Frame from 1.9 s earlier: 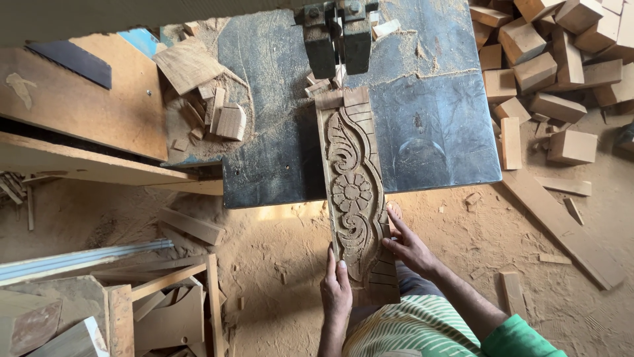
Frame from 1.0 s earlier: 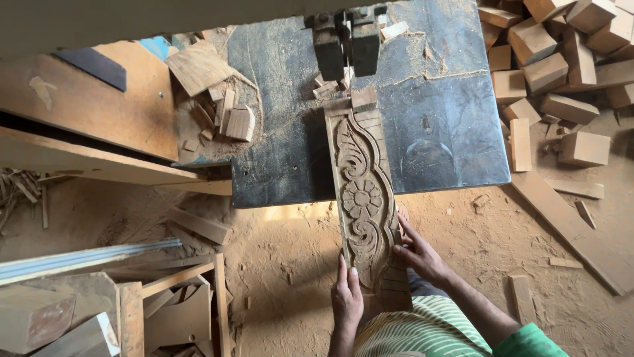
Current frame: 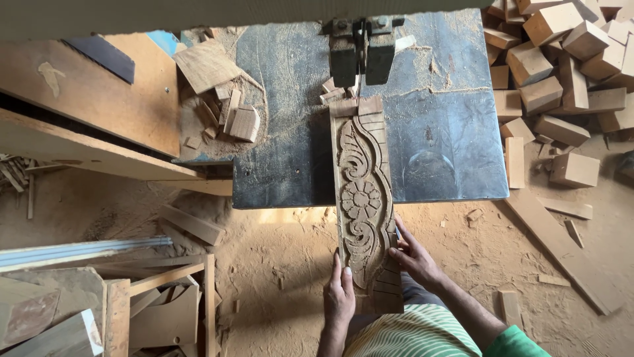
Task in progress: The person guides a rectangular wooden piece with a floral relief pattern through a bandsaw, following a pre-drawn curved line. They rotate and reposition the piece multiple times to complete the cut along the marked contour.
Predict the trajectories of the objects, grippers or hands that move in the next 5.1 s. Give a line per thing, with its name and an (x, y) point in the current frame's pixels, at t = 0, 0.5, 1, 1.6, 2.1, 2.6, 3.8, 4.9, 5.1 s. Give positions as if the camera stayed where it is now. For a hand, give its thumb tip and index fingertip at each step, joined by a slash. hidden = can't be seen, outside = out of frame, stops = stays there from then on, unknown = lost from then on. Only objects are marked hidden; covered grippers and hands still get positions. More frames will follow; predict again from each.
carved wooden board with floral relief: (364, 203) (358, 202) (349, 200) (345, 200) (341, 196) (342, 194) (352, 197) stops
left hand: (346, 270)/(334, 254) (337, 267)/(326, 252) (321, 263)/(312, 247) (316, 257)/(307, 239) (308, 255)/(301, 239) (311, 251)/(302, 234) (325, 260)/(315, 247) stops
right hand: (392, 250)/(398, 219) (385, 249)/(391, 217) (372, 249)/(382, 221) (363, 247)/(369, 223) (358, 243)/(360, 221) (360, 240)/(362, 218) (372, 243)/(376, 221) stops

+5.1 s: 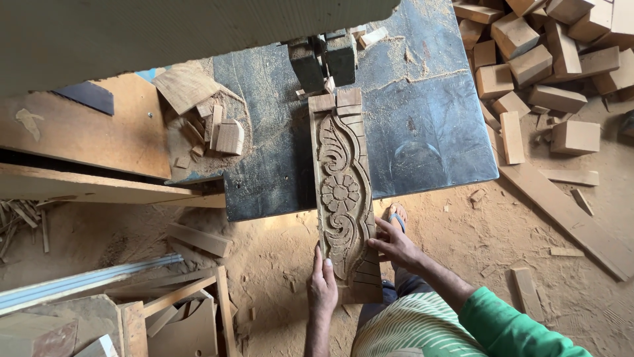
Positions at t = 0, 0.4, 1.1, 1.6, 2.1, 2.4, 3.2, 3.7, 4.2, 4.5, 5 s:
carved wooden board with floral relief: (344, 196) (349, 200) (346, 198) (344, 195) (349, 198) (352, 200) (346, 198) (342, 195) (334, 194) (328, 193) (321, 189)
left hand: (326, 262)/(315, 248) (335, 268)/(322, 253) (331, 265)/(319, 250) (327, 260)/(315, 246) (335, 265)/(322, 250) (340, 268)/(327, 254) (329, 264)/(318, 249) (324, 260)/(313, 245) (309, 255)/(300, 240) (298, 254)/(291, 241) (284, 243)/(279, 230)
right hand: (371, 240)/(374, 216) (378, 244)/(383, 220) (374, 241)/(380, 217) (372, 237)/(378, 214) (379, 240)/(382, 217) (383, 243)/(387, 220) (373, 240)/(379, 216) (369, 239)/(374, 216) (356, 238)/(359, 215) (350, 236)/(353, 219) (358, 185)/(361, 173)

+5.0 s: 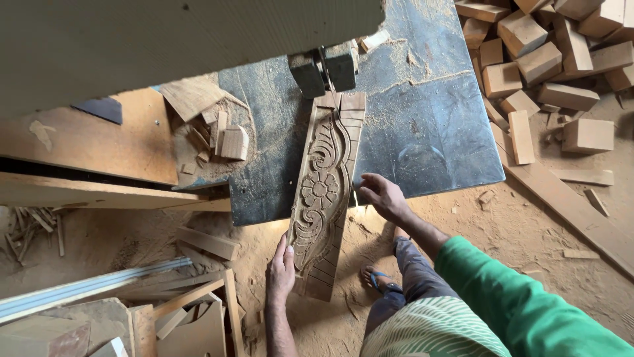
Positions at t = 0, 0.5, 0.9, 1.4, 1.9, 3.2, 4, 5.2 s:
carved wooden board with floral relief: (325, 193) (320, 192) (318, 192) (312, 188) (309, 184) (310, 180) (308, 176) (316, 175)
left hand: (289, 247)/(284, 234) (333, 247)/(291, 221) (337, 250)/(294, 218) (323, 246)/(283, 210) (317, 243)/(280, 204) (319, 239)/(282, 200) (319, 234)/(282, 197) (339, 230)/(295, 200)
right hand: (362, 189)/(365, 176) (345, 188)/(355, 173) (343, 189)/(353, 174) (335, 187)/(348, 174) (332, 185)/(347, 176) (334, 180)/(347, 178) (332, 176)/(348, 178) (341, 170)/(348, 176)

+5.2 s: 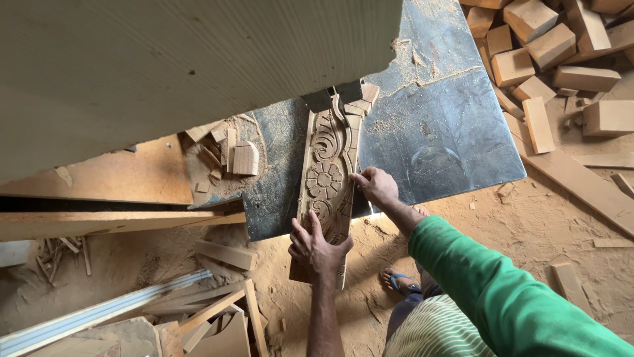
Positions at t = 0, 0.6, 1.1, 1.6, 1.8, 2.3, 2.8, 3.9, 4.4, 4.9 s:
carved wooden board with floral relief: (328, 184) (328, 188) (327, 185) (328, 188) (329, 187) (330, 185) (332, 185) (339, 182) (343, 178) (344, 178)
left hand: (356, 238)/(309, 211) (354, 245)/(307, 216) (351, 241)/(306, 212) (354, 243)/(309, 214) (356, 242)/(309, 213) (359, 239)/(312, 213) (363, 239)/(315, 213) (382, 226)/(329, 211) (379, 221)/(334, 210) (351, 243)/(324, 233)
right hand: (353, 177)/(361, 182) (353, 181)/(360, 182) (352, 180)/(360, 182) (354, 181)/(362, 182) (354, 180)/(362, 182) (356, 177)/(362, 180) (359, 176)/(364, 179) (362, 179)/(368, 179) (368, 174)/(371, 172) (369, 180)/(373, 175)

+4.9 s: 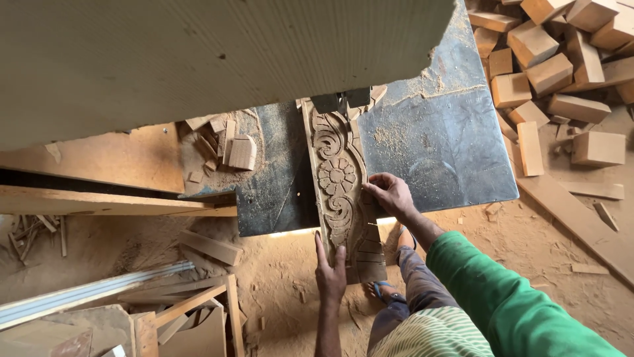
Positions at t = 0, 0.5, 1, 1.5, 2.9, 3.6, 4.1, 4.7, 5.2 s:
left hand: (341, 247)/(315, 235) (348, 244)/(324, 233) (349, 242)/(322, 230) (334, 252)/(311, 236) (339, 249)/(314, 233) (345, 246)/(319, 233) (350, 250)/(324, 235) (357, 245)/(328, 232) (365, 243)/(336, 232)

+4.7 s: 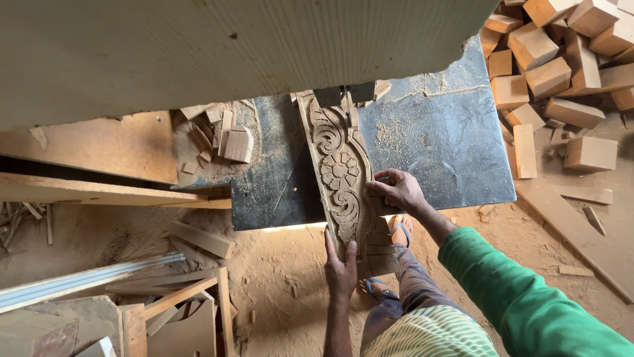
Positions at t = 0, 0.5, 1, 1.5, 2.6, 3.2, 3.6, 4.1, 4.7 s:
carved wooden board with floral relief: (344, 176) (346, 174) (349, 173) (352, 172) (354, 167) (344, 188) (339, 181) (335, 174) (330, 153)
left hand: (353, 242)/(324, 228) (361, 240)/(332, 229) (366, 238)/(337, 228) (375, 236)/(342, 227) (384, 230)/(350, 224) (349, 257)/(319, 247) (346, 249)/(317, 241) (364, 239)/(321, 231) (345, 216)/(316, 208)
right hand: (371, 185)/(375, 179) (372, 188)/(377, 172) (375, 189)/(381, 172) (380, 186)/(384, 172) (386, 178)/(389, 165) (372, 216)/(377, 200) (367, 207)/(373, 191) (368, 200)/(370, 178) (370, 203)/(373, 178)

